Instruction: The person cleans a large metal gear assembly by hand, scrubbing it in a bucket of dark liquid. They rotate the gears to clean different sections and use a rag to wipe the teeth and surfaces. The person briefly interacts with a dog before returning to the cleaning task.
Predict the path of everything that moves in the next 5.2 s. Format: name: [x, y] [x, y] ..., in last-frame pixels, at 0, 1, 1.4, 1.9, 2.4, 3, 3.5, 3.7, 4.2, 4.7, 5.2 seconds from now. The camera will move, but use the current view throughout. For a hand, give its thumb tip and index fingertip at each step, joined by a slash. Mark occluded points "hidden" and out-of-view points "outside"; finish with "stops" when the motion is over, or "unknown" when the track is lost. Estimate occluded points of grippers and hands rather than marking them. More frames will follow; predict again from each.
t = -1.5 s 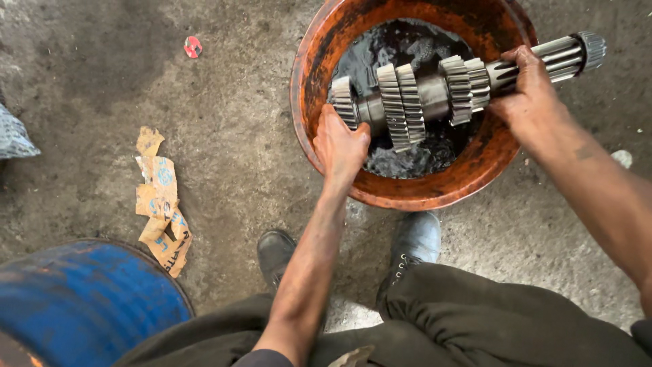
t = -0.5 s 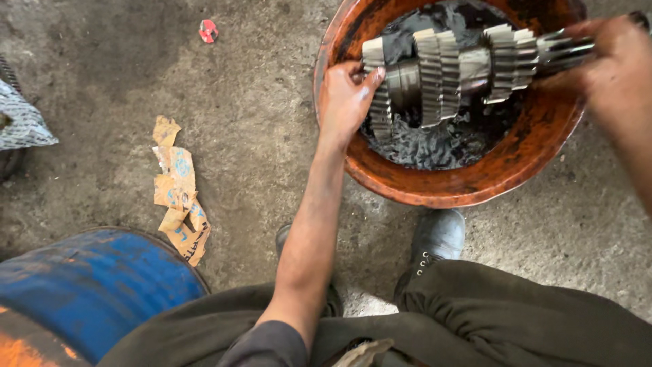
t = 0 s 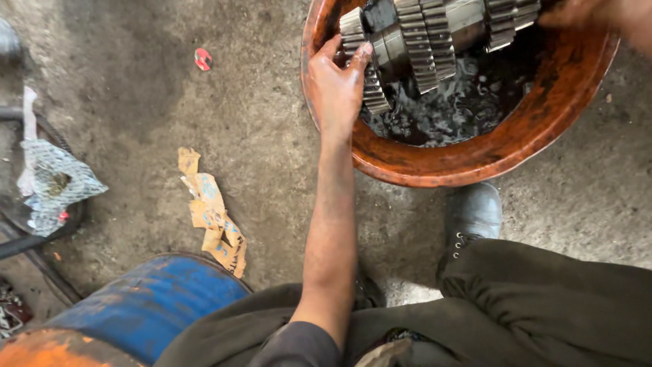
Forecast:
metal gear shaft assembly: [464, 25] [447, 31] [445, 24] [446, 23] [454, 19] [456, 23] [457, 30] [454, 32] [442, 58] [416, 61] [458, 24]
dark wet rag: hidden [465, 84] [359, 65] [368, 86] [360, 7] [366, 17] [366, 17] [366, 17] hidden hidden hidden
left hand: [365, 46]/[345, 37] [350, 52]/[334, 38] [333, 48]/[331, 36] [332, 40]/[334, 44] [344, 43]/[346, 39] [340, 48]/[344, 39] [341, 48]/[343, 39] [341, 48]/[344, 40] [344, 56]/[341, 41] [341, 50]/[336, 32] [344, 45]/[342, 34]
right hand: [529, 43]/outside [476, 119]/[461, 93] [372, 90]/[361, 59] [379, 128]/[353, 91] [343, 26]/[356, 10] [368, 120]/[378, 73] [399, 138]/[390, 94] [394, 138]/[392, 101] [458, 130]/[462, 107] [464, 103]/[460, 93] [466, 122]/[451, 108]

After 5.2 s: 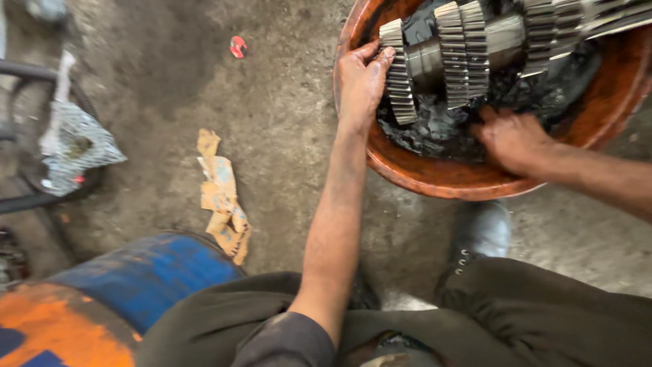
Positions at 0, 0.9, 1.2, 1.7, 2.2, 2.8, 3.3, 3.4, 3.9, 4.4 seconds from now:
metal gear shaft assembly: [504, 41] [497, 30] [491, 21] [475, 34] [473, 35] [469, 36] [475, 31] [470, 34] [460, 37] [466, 36]
dark wet rag: hidden [414, 17] [396, 30] [477, 102] [476, 63] outside [464, 74] [478, 81] [472, 105] [495, 92]
left hand: [389, 51]/[388, 40] [384, 46]/[386, 52] [375, 52]/[364, 56] [380, 50]/[360, 57] [368, 53]/[365, 61] [372, 48]/[361, 54] [370, 51]/[368, 55] [369, 52]/[369, 58] [357, 57]/[362, 63] [359, 54]/[357, 60]
right hand: [496, 138]/[481, 124] [381, 58]/[391, 35] [376, 69]/[380, 51] [466, 116]/[477, 95] [493, 135]/[479, 102] [422, 33]/outside [452, 80]/[459, 85] [451, 91]/[468, 78] [485, 128]/[461, 109] [499, 103]/[486, 86]

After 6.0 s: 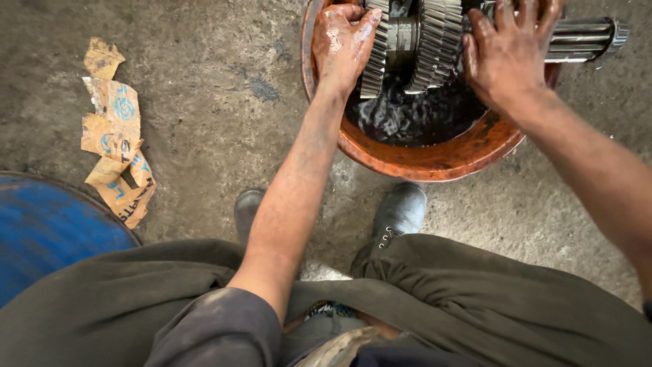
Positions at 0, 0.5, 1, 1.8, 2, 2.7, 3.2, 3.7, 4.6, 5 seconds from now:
metal gear shaft assembly: [464, 39] [461, 44] [463, 47] [462, 50] [462, 48] [462, 46] [448, 36] [452, 53] [443, 53] [463, 53]
dark wet rag: [469, 25] [464, 35] hidden hidden hidden hidden [403, 59] [431, 86] hidden hidden
left hand: [376, 9]/[367, 25] [372, 19]/[364, 33] [359, 24]/[367, 22] [352, 25]/[367, 22] [359, 21]/[367, 20] [367, 20]/[366, 19] [372, 24]/[364, 22] [366, 38]/[351, 32] [356, 74]/[374, 71] [364, 68]/[381, 67]
right hand: [484, 32]/[483, 10] [466, 49]/[484, 27] [464, 87]/[461, 52] [469, 71]/[471, 37] [458, 102]/[453, 86] [438, 131]/[432, 105] [409, 76]/[404, 65] [461, 100]/[456, 79] outside outside

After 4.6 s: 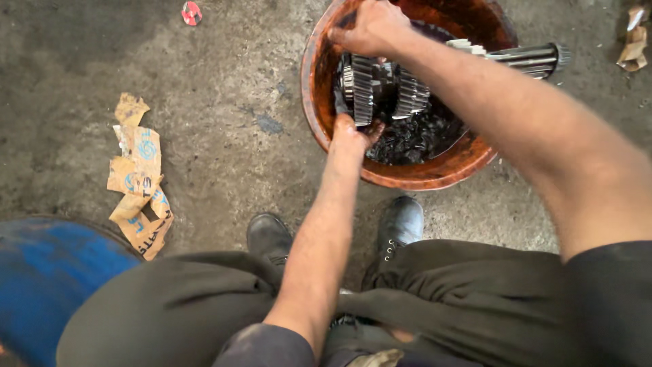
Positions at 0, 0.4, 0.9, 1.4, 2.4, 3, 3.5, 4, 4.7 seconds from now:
metal gear shaft assembly: [428, 87] [447, 84] [480, 59] [493, 58] [498, 22] [468, 10] outside outside outside
left hand: [351, 109]/[367, 105] [357, 104]/[373, 102] [411, 58]/[376, 49] [420, 60]/[394, 58] outside outside outside [578, 6]/outside outside
right hand: [330, 35]/[348, 20] [361, 21]/[379, 17] [538, 50]/[516, 63] [558, 31]/[553, 39] [539, 13]/[520, 23] [467, 19]/[440, 18] [483, 26]/[449, 16] [502, 26]/[476, 5] [525, 7]/outside

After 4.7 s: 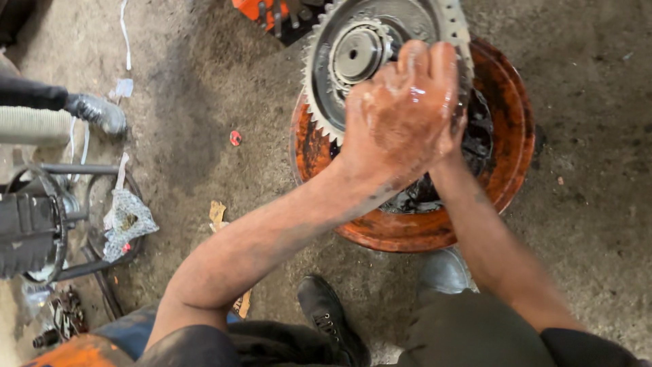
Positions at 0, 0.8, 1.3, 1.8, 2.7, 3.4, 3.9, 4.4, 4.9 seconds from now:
metal gear shaft assembly: [387, 76] [485, 75] [488, 57] [466, 61] [421, 97] [387, 98] [368, 102] [366, 111] [360, 115]
left hand: [440, 72]/[423, 65] [540, 109]/[538, 110] [526, 111]/[558, 78] [396, 46]/[389, 46] [367, 79]/[381, 74] [335, 80]/[338, 76] [307, 88]/[314, 91] [306, 98]/[307, 78] [306, 85]/[318, 57]
right hand: [442, 78]/[415, 73] [614, 17]/[590, 19] outside outside [449, 60]/[448, 48] [417, 68]/[418, 57] [395, 63]/[410, 57] [396, 69]/[395, 68] [389, 65]/[394, 65]

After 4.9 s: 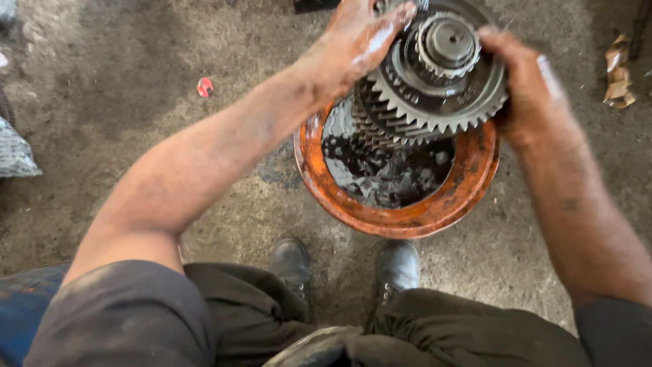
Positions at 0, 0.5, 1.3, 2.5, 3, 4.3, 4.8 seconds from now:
metal gear shaft assembly: [428, 73] [419, 71] [430, 74] [402, 76] [391, 84] [370, 71] [374, 74]
dark wet rag: hidden hidden hidden [405, 36] [401, 36] [363, 19] [370, 52]
left hand: [413, 12]/outside [367, 66]/[353, 39] [396, 56]/[386, 51] outside/[380, 0] outside/[373, 19] outside outside/[351, 29]
right hand: [496, 30]/[471, 39] [394, 186]/[382, 160] [416, 170]/[402, 152] [413, 85]/[396, 37] [415, 27]/[421, 6] [360, 41]/[362, 23] [403, 82]/[379, 74]

